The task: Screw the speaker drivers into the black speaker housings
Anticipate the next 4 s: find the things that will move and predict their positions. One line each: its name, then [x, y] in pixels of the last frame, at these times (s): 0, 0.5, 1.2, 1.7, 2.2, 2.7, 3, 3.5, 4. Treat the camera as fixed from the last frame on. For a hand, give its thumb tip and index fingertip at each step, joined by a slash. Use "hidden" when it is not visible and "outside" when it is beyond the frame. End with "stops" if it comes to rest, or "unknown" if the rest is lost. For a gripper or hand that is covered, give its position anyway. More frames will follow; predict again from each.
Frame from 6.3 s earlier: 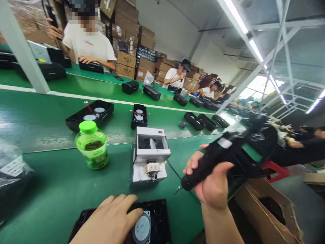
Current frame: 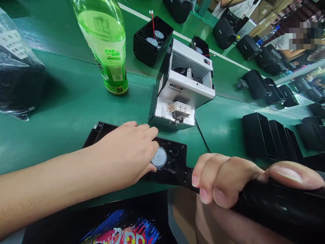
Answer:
black electric screwdriver: [264, 201] [251, 216] hidden hidden hidden hidden hidden hidden hidden
left hand: [151, 167]/[144, 156] [153, 167]/[146, 156] [152, 168]/[145, 156] [152, 167]/[148, 153] [157, 183]/[159, 170] [152, 183]/[158, 170] [152, 184]/[157, 171] [153, 181]/[159, 169] [156, 185]/[162, 168]

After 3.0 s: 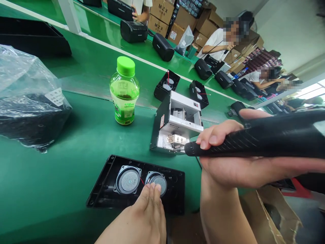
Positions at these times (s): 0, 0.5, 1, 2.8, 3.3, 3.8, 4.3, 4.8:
black electric screwdriver: [262, 138] [255, 130] [199, 166] hidden [267, 132] [235, 183] outside [195, 240]
left hand: [154, 214]/[159, 199] [156, 212]/[160, 197] [158, 216]/[163, 196] [159, 216]/[164, 197] [153, 189]/[158, 177] [138, 182]/[151, 174] [140, 184]/[154, 172] [139, 184]/[154, 171]
right hand: outside/[237, 113] outside/[226, 111] unknown

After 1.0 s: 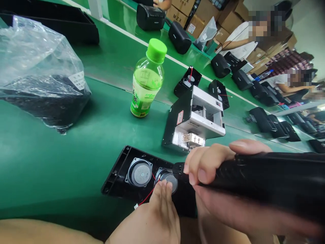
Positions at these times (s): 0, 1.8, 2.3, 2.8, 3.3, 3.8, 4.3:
black electric screwdriver: [254, 175] hidden outside [301, 203] outside outside outside
left hand: [166, 213]/[173, 194] [168, 214]/[173, 195] [164, 185]/[170, 174] [149, 176]/[162, 170] [151, 179]/[166, 168] stops

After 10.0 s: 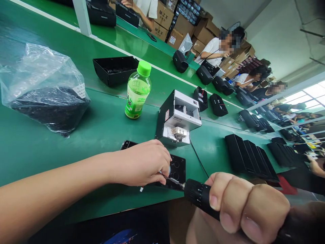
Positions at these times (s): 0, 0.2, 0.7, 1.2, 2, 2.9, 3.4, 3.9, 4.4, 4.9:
black electric screwdriver: [259, 216] [259, 216] [208, 216] [186, 207] [181, 226] [172, 212] [229, 201] [298, 145] [259, 109] [247, 129]
left hand: [165, 184]/[161, 183] [164, 187]/[159, 184] [142, 166]/[156, 164] [143, 170]/[153, 166] [138, 170]/[146, 168] [133, 177]/[137, 165] [130, 176]/[139, 164] [126, 165]/[137, 158] [128, 171]/[140, 163] [131, 172]/[139, 166]
right hand: [237, 214]/[247, 229] [215, 208]/[227, 205] [198, 206]/[184, 219] [156, 214]/[167, 207] [175, 203]/[166, 212] [172, 192]/[162, 217] [277, 202]/[221, 167] outside/[284, 126] [293, 116]/[229, 104] [315, 124]/[245, 105]

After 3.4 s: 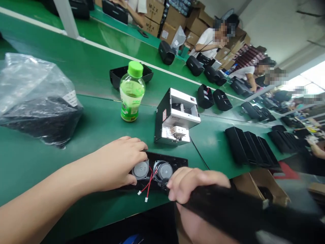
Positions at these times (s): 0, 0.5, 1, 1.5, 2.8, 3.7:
black electric screwdriver: [234, 210] [303, 139] [260, 105] [248, 126] [204, 124] [195, 135]
left hand: [132, 180]/[140, 167] [127, 169]/[137, 161] [130, 176]/[141, 167] [132, 177]/[140, 170] [134, 182]/[139, 170] [134, 176]/[139, 167]
right hand: [287, 209]/[223, 172] outside/[287, 120] [298, 111]/[227, 101] [322, 118]/[244, 101] [228, 134]/[178, 120] [203, 156]/[166, 131]

